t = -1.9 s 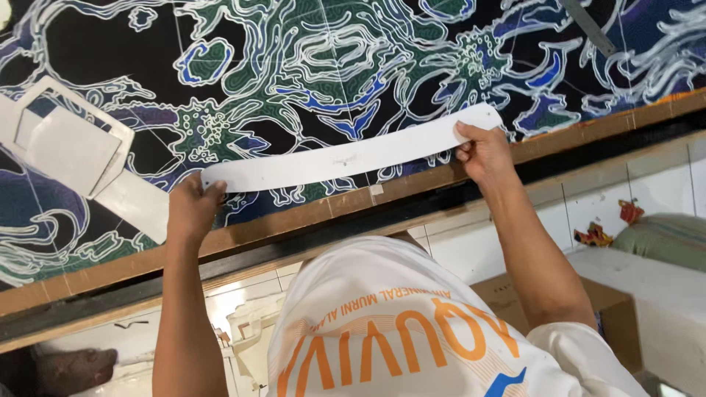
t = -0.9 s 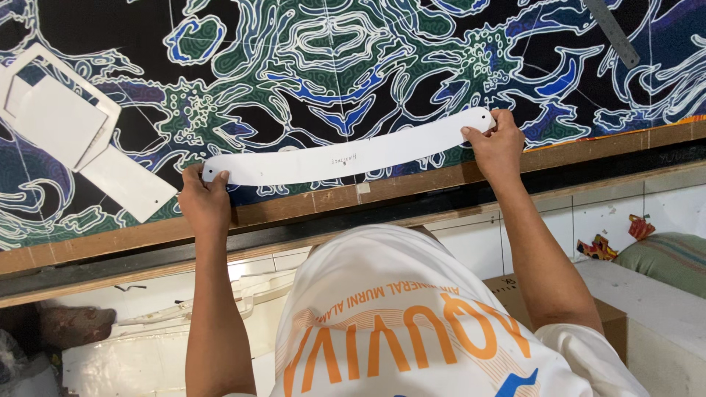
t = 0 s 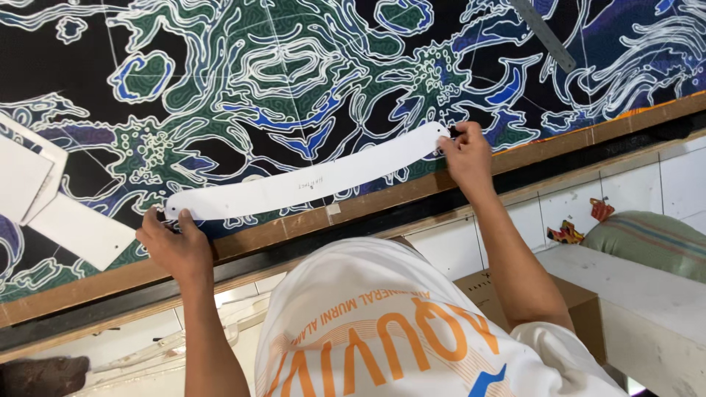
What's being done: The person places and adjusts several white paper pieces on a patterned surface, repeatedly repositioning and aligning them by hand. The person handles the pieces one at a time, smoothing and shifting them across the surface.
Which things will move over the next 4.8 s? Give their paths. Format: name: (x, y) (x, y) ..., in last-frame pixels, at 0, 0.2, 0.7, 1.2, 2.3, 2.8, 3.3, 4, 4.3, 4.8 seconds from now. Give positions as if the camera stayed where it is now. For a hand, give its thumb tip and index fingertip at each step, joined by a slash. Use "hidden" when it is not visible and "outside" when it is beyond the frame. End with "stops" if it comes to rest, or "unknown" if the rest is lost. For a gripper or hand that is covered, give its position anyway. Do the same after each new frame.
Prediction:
curved white paper strip with rounded ends: (310, 183) (313, 181) (311, 182) (315, 183) (318, 179) (316, 179) (319, 178) (333, 212) (323, 217) (322, 216)
small white tailor's chalk: hidden (485, 141) (488, 144) (457, 155) (415, 173) (391, 204) (398, 208) (396, 212) (401, 206) (428, 197)
left hand: (184, 213)/(154, 209) (184, 218)/(161, 213) (255, 222)/(244, 211) (255, 226)/(247, 215) (259, 226)/(250, 211) (290, 200)/(282, 184) (314, 191)/(310, 162) (307, 237)/(321, 213) (304, 243)/(315, 220) (280, 246)/(292, 219)
right hand: (441, 141)/(455, 130) (473, 142)/(479, 128) (482, 140)/(489, 133) (456, 151)/(458, 146) (413, 179)/(414, 170) (388, 207)/(393, 209) (394, 211)/(401, 213) (393, 216)/(396, 212) (403, 212)/(401, 200) (431, 199)/(432, 193)

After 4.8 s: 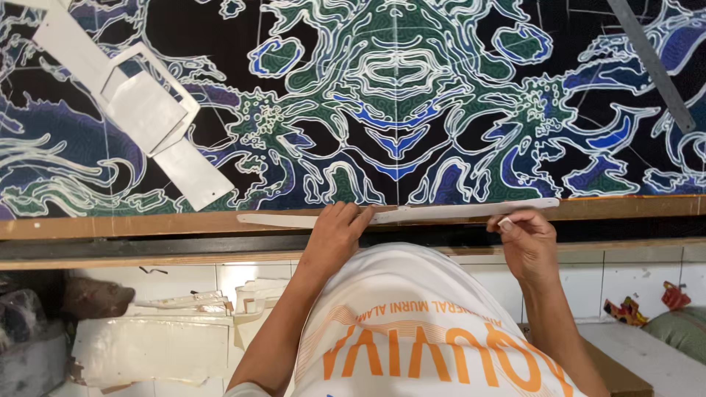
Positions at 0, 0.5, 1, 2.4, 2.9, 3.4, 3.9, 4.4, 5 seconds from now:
curved white paper strip with rounded ends: (392, 215) (388, 222) (397, 160) (380, 50) stops
wide white paper collar pattern with angled ends: (130, 110) (130, 110) (130, 110) (230, 137) (349, 158) (393, 167) stops
small white tailor's chalk: (504, 223) (506, 221) (529, 172) (402, 185) (491, 165) (522, 165) (523, 184) (530, 180) (533, 181)
left hand: (354, 230)/(372, 208) (353, 227)/(367, 206) (244, 184)/(232, 167) (332, 179)/(323, 164) (307, 160)/(303, 153) (275, 184)/(263, 181) (278, 187)/(268, 189) stops
right hand: (507, 226)/(509, 220) (506, 223)/(509, 219) (530, 172)/(535, 172) (403, 187)/(407, 184) (483, 167)/(490, 166) (521, 166)/(530, 166) (519, 187)/(524, 190) (526, 182)/(533, 182) (526, 183)/(533, 184)

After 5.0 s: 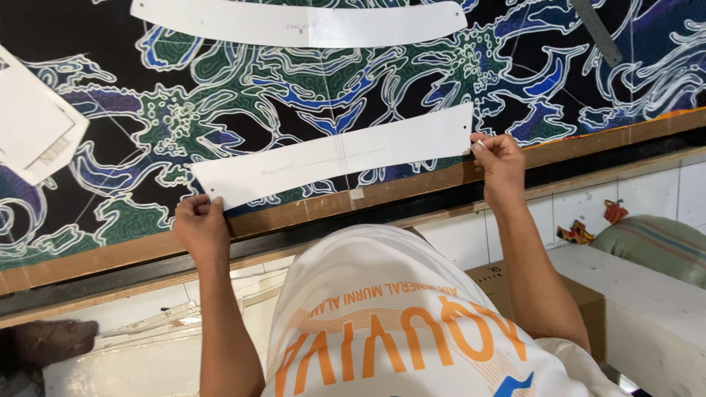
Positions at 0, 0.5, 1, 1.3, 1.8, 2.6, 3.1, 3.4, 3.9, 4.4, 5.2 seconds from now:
wide white paper collar pattern with angled ends: (339, 156) (337, 158) (339, 152) (339, 152) (339, 153) (329, 166) (324, 162) (329, 158) (315, 168) (305, 171) (306, 169)
small white tailor's chalk: (480, 144) (480, 147) (482, 143) (484, 141) (490, 138) (218, 183) (202, 166) (192, 155) (176, 138) (199, 169) (235, 216)
left hand: (218, 201)/(208, 202) (212, 203)/(207, 199) (211, 196)/(209, 193) (215, 197)/(210, 195) (208, 198)/(196, 193) (273, 209)/(261, 186) (279, 211)/(266, 184) (284, 212)/(273, 181) (272, 211)/(258, 184) (213, 173)/(233, 157) (222, 184)/(232, 148)
right hand: (473, 148)/(480, 148) (475, 152)/(483, 150) (478, 143)/(485, 141) (480, 141)/(488, 141) (488, 139)/(495, 138) (217, 183)/(221, 181) (209, 170)/(212, 167) (208, 177)/(210, 175) (175, 134)/(177, 134) (230, 197)/(225, 192) (242, 221)/(235, 218)

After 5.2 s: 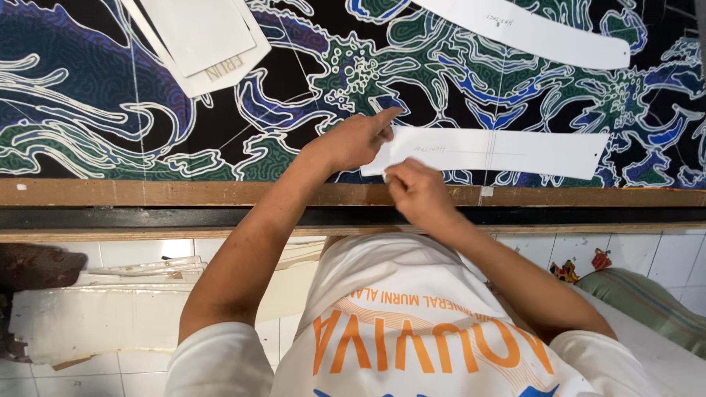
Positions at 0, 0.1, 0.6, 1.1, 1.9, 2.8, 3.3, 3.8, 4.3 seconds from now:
wide white paper collar pattern with angled ends: (489, 150) (491, 149) (482, 148) (477, 147) (472, 149) (472, 143) (469, 142) (484, 140) (469, 145)
small white tailor's chalk: (386, 176) (382, 176) (360, 175) hidden hidden (521, 175) (543, 170) (562, 166) hidden
left hand: (379, 141)/(397, 109) (375, 147)/(400, 115) (374, 154)/(398, 138) (354, 160)/(397, 154) (449, 167)/(474, 150) (495, 172)/(522, 153) (489, 177)/(522, 162) (528, 171)/(554, 157) (528, 170)/(547, 158)
right hand: (392, 182)/(386, 178) (395, 173)/(387, 166) (374, 188)/(366, 181) (409, 186)/(404, 179) (473, 179)/(472, 178) (522, 181)/(526, 177) (550, 188)/(551, 188) (564, 169)/(566, 168) (551, 157)/(553, 156)

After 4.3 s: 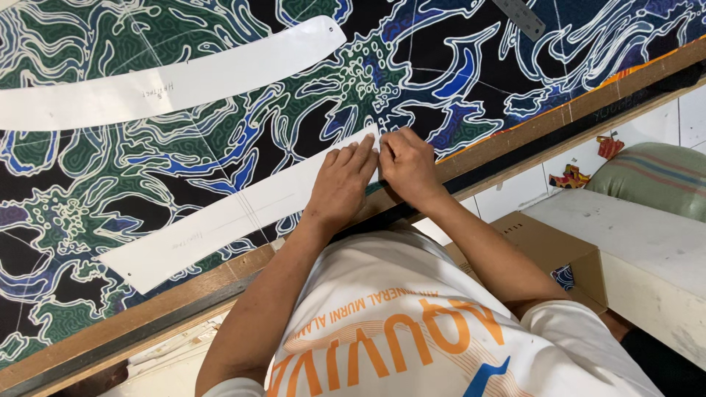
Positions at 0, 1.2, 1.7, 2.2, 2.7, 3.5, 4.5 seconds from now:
wide white paper collar pattern with angled ends: (245, 212) (275, 197) (294, 193) (289, 202) (286, 196) (266, 200) (255, 205)
left hand: (358, 176)/(374, 150) (208, 237)/(183, 226) (197, 242)/(161, 237) (219, 238)/(163, 236) (230, 235)/(167, 239) (303, 207)/(304, 185) (289, 208)/(283, 171)
right hand: (382, 144)/(383, 143) (282, 188)/(270, 183) (160, 233)/(158, 231) (150, 246)/(146, 243) (290, 184)/(287, 182) (278, 184)/(275, 179) (467, 113)/(459, 107)

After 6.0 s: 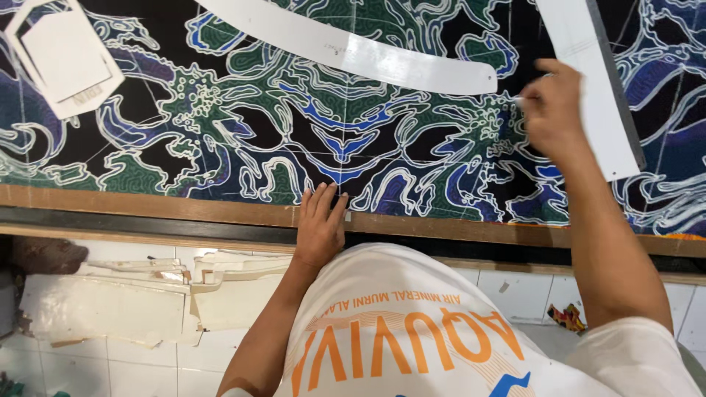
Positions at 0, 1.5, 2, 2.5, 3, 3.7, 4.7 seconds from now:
curved white paper strip with rounded ends: (340, 51) (319, 145) (330, 134) (334, 133) (337, 133) (338, 136) (328, 134)
small white tailor's chalk: (516, 100) hidden hidden hidden hidden hidden (458, 192)
left hand: (339, 215)/(345, 195) (259, 144)/(242, 134) (260, 138)/(202, 123) (265, 138)/(203, 122) (269, 139)/(204, 121) (270, 141)/(220, 119) (143, 143)/(138, 131)
right hand: (520, 103)/(526, 102) (470, 152)/(470, 149) (462, 124)/(465, 120) (469, 127)/(468, 124) (470, 125)/(470, 123) (477, 131)/(477, 127) (456, 195)/(463, 185)

